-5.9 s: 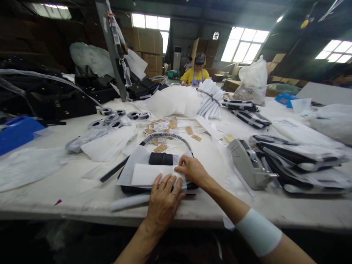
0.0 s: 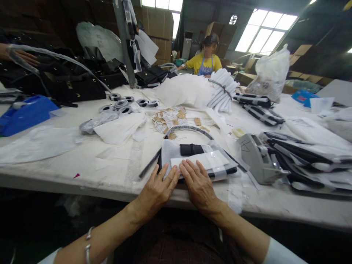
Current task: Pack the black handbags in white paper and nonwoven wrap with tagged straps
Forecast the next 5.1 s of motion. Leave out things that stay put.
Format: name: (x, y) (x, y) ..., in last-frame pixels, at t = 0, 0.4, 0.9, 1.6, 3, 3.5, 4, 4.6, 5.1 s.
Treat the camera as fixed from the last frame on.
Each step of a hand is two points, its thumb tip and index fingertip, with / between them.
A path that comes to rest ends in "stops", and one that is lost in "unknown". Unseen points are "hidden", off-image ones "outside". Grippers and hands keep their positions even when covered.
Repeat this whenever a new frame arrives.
black handbag in white wrap: (197, 160) (197, 160) (198, 155) (189, 151) (191, 152) (197, 158) (197, 164) (195, 160) (194, 159)
white nonwoven strip: (235, 194) (235, 194) (235, 194) (235, 194) (187, 183) (189, 185) (178, 139) (178, 138) (178, 133)
white nonwoven strip: (216, 162) (218, 162) (219, 157) (213, 151) (210, 153) (218, 158) (218, 164) (217, 160) (218, 160)
left hand: (169, 183)/(180, 172) (171, 176)/(180, 167) (173, 168)/(181, 158) (169, 162)/(173, 153) (167, 168)/(175, 160) (175, 176)/(182, 169) (175, 177)/(180, 175) (176, 178)/(183, 171) (176, 176)/(184, 168)
right hand: (187, 178)/(179, 166) (178, 181)/(179, 162) (180, 168)/(178, 157) (217, 180)/(210, 173) (190, 201)/(184, 192) (191, 136)/(190, 138) (181, 135)/(180, 137) (182, 144)/(184, 143) (182, 131)/(183, 129)

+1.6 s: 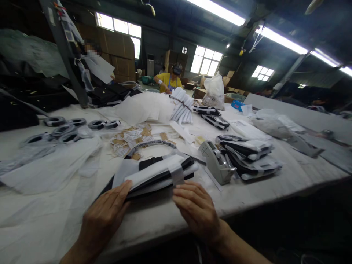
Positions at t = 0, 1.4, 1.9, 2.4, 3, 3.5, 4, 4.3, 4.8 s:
black handbag in white wrap: (151, 176) (154, 176) (161, 182) (162, 188) (159, 185) stops
white nonwoven strip: (205, 183) (148, 213) (153, 213) (142, 160) (140, 159) (139, 155) (138, 161) (139, 162) (142, 154)
white nonwoven strip: (175, 169) (173, 172) (180, 175) (182, 181) (180, 178) (180, 178) hidden hidden hidden
left hand: (127, 198)/(132, 184) (126, 206)/(136, 192) (136, 214)/(146, 200) (137, 215)/(145, 208) (138, 215)/(147, 202) (137, 214)/(147, 198) stops
right hand: (180, 202)/(171, 198) (158, 239)/(150, 230) (157, 156)/(156, 158) (147, 156)/(147, 159) (149, 166)/(150, 164) (147, 153)/(148, 149) (147, 171)/(148, 168) (149, 169)/(147, 167) (145, 162)/(148, 160)

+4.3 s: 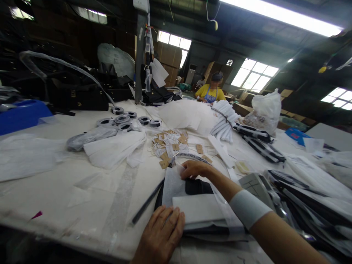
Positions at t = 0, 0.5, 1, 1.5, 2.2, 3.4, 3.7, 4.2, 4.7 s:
black handbag in white wrap: (199, 205) (199, 205) (204, 204) (208, 207) stops
white nonwoven strip: (179, 170) (184, 163) (183, 189) (190, 193) (192, 201) (193, 209) (190, 204) stops
right hand: (183, 180)/(181, 177) (181, 171)/(184, 170) (182, 187)/(179, 189) (188, 222)/(178, 218) (195, 252)/(190, 250) outside/(207, 257) (201, 236)/(188, 229) (196, 252)/(188, 247) (192, 230)/(191, 242)

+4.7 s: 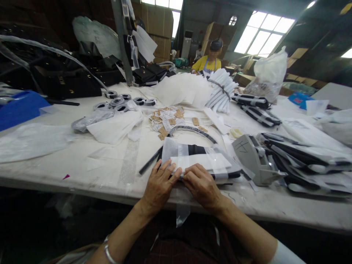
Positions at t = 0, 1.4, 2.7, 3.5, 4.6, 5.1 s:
white nonwoven strip: (183, 160) (182, 160) (182, 151) (183, 151) (184, 154) (184, 155)
white nonwoven strip: (218, 164) (218, 167) (214, 155) (218, 158) (216, 163) (217, 164)
piece of clear tape: hidden hidden hidden hidden (267, 165) (282, 172)
left hand: (175, 177)/(182, 171) (178, 180)/(185, 177) (179, 173)/(183, 176) (190, 186)/(190, 173) (176, 183)/(188, 170) (175, 183)/(188, 170)
right hand: (185, 176)/(184, 184) (189, 200)/(178, 204) (183, 166)/(185, 169) (184, 167)/(185, 168) (274, 161)/(271, 168) (292, 165)/(290, 171)

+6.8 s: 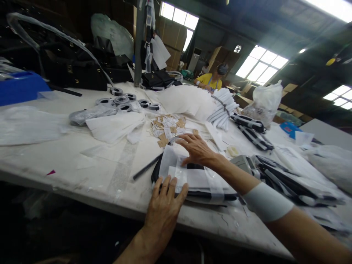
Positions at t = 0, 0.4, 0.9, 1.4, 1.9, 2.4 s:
left hand: (180, 196)/(187, 184) (176, 196)/(187, 183) (181, 180)/(185, 173) (182, 179)/(184, 173) (181, 176)/(183, 172) (166, 195)/(174, 170)
right hand: (180, 169)/(174, 147) (188, 162)/(192, 141) (204, 188)/(202, 169) (202, 189)/(201, 171) (243, 187)/(232, 177) (225, 205)/(223, 187)

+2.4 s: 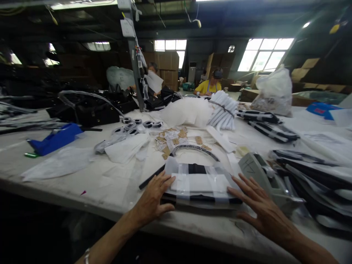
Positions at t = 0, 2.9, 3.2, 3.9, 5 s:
black handbag in white wrap: (197, 183) (192, 187) (199, 190) stops
right hand: (238, 211)/(230, 190) (157, 169)/(155, 167) (161, 172)/(160, 175) (170, 155)/(169, 161) (167, 156)/(168, 151)

